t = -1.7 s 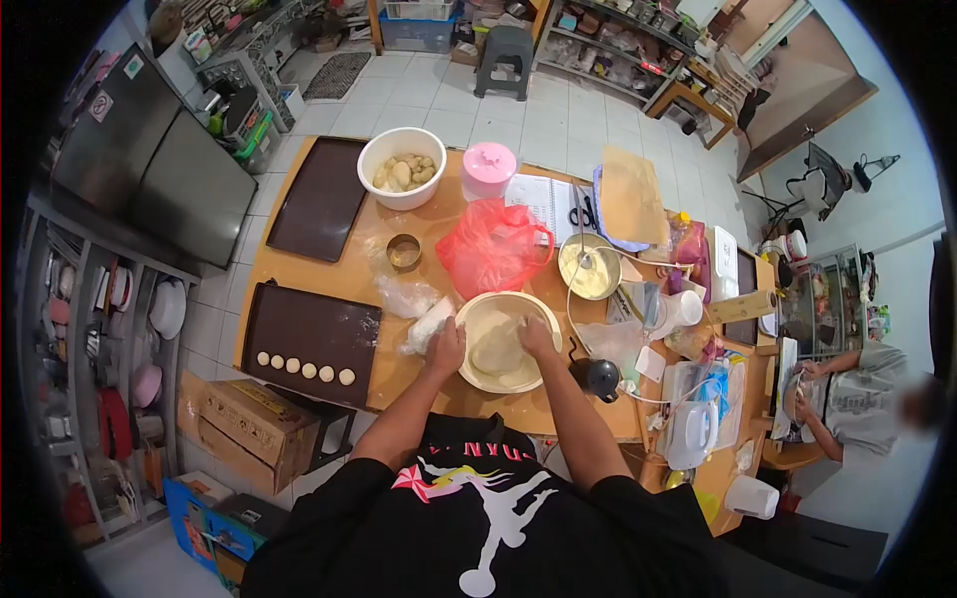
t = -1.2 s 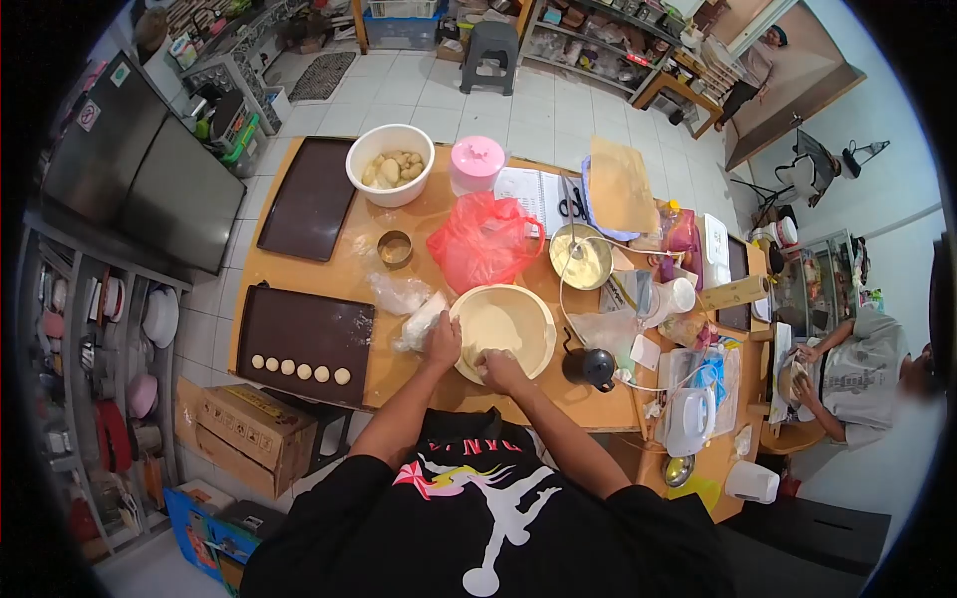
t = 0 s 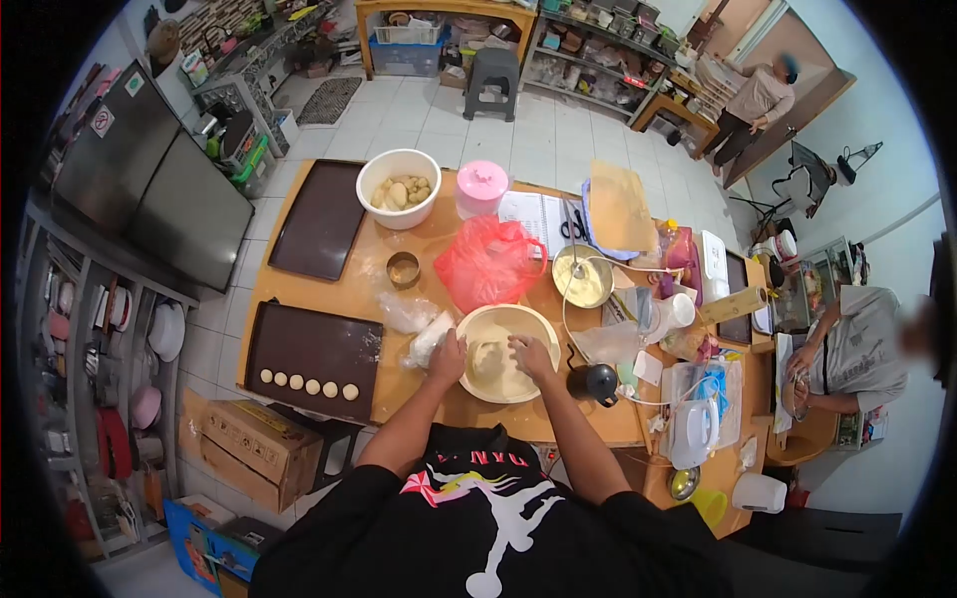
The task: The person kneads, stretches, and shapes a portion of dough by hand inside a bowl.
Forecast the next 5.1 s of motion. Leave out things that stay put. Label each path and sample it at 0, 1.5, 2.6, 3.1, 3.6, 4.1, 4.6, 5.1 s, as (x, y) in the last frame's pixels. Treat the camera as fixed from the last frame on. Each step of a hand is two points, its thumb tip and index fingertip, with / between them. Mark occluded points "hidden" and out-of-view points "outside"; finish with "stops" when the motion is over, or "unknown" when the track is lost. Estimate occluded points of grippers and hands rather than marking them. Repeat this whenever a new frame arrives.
lump of pale dough: (489, 359) (484, 359) (484, 374) (480, 369) (515, 344) (499, 374) (505, 381) (491, 375)
right hand: (513, 341)/(507, 338) (504, 354)/(495, 352) (489, 380)/(493, 375) (477, 369)/(474, 372) (510, 343)/(525, 330) (501, 381)/(503, 365) (497, 394)/(499, 389) (478, 357)/(481, 359)

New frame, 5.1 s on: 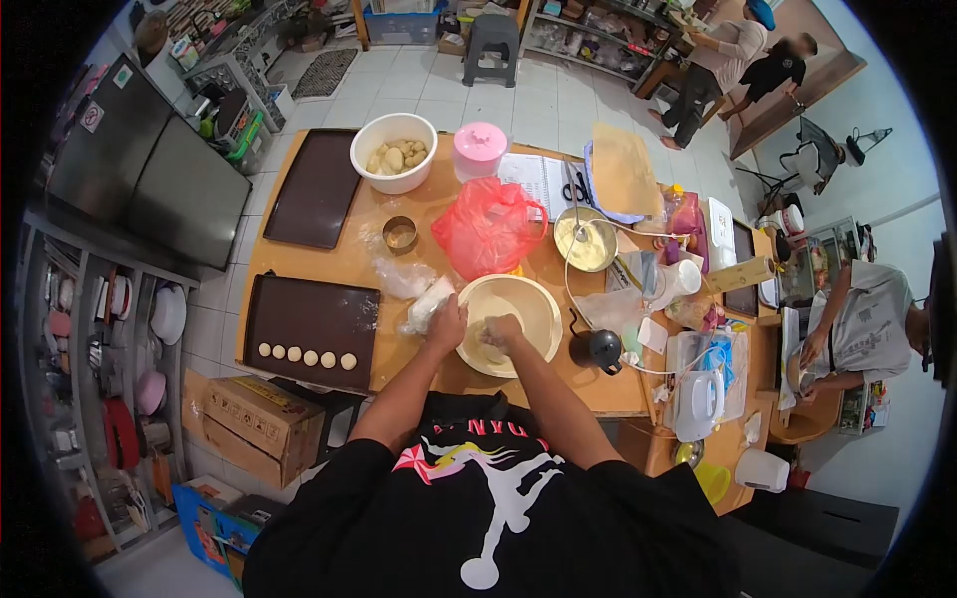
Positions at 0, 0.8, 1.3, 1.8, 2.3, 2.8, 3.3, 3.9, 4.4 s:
right hand: (478, 323)/(481, 325) (487, 368)/(495, 354) (478, 337)/(487, 339) (486, 341)/(476, 343) (506, 331)/(510, 335) (488, 364)/(486, 360) (481, 344)/(484, 341) (494, 320)/(493, 311) (498, 367)/(498, 361)

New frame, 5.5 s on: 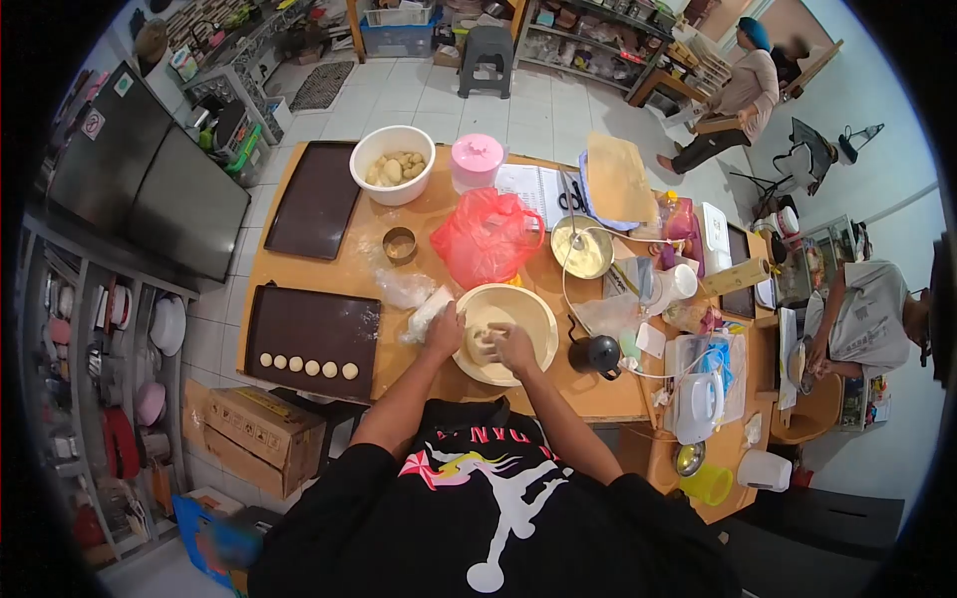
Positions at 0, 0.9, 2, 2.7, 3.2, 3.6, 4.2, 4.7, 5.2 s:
lump of pale dough: (483, 342) (475, 355) (481, 338) (482, 357) (481, 327) (500, 322) (511, 353) (494, 342) (500, 340)
right hand: (492, 336)/(487, 328) (485, 361)/(487, 357) (482, 331)/(481, 320) (487, 361)/(489, 354) (471, 325)/(480, 325) (510, 312)/(517, 312) (517, 358)/(518, 359) (505, 346)/(510, 338) (488, 351)/(493, 332)

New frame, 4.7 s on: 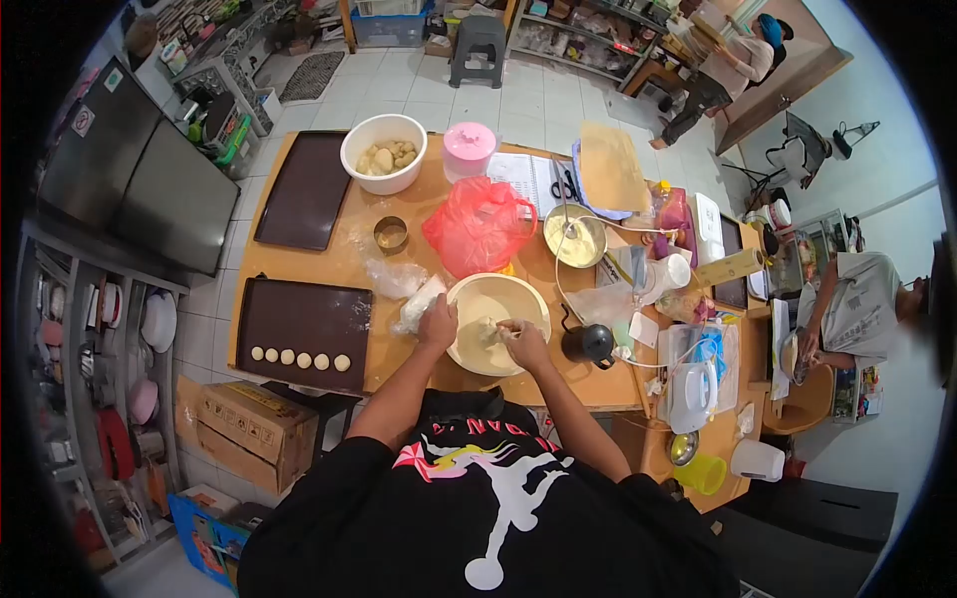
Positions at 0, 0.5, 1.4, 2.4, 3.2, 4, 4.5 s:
lump of pale dough: (487, 332) (493, 330) (489, 328) (486, 310) (503, 329) (497, 333) (500, 317)
right hand: (499, 336)/(503, 327) (481, 341)/(486, 321) (476, 330)/(480, 325) (467, 306)/(484, 297) (499, 308)/(501, 305) (488, 336)/(496, 329) (490, 307)/(498, 306)

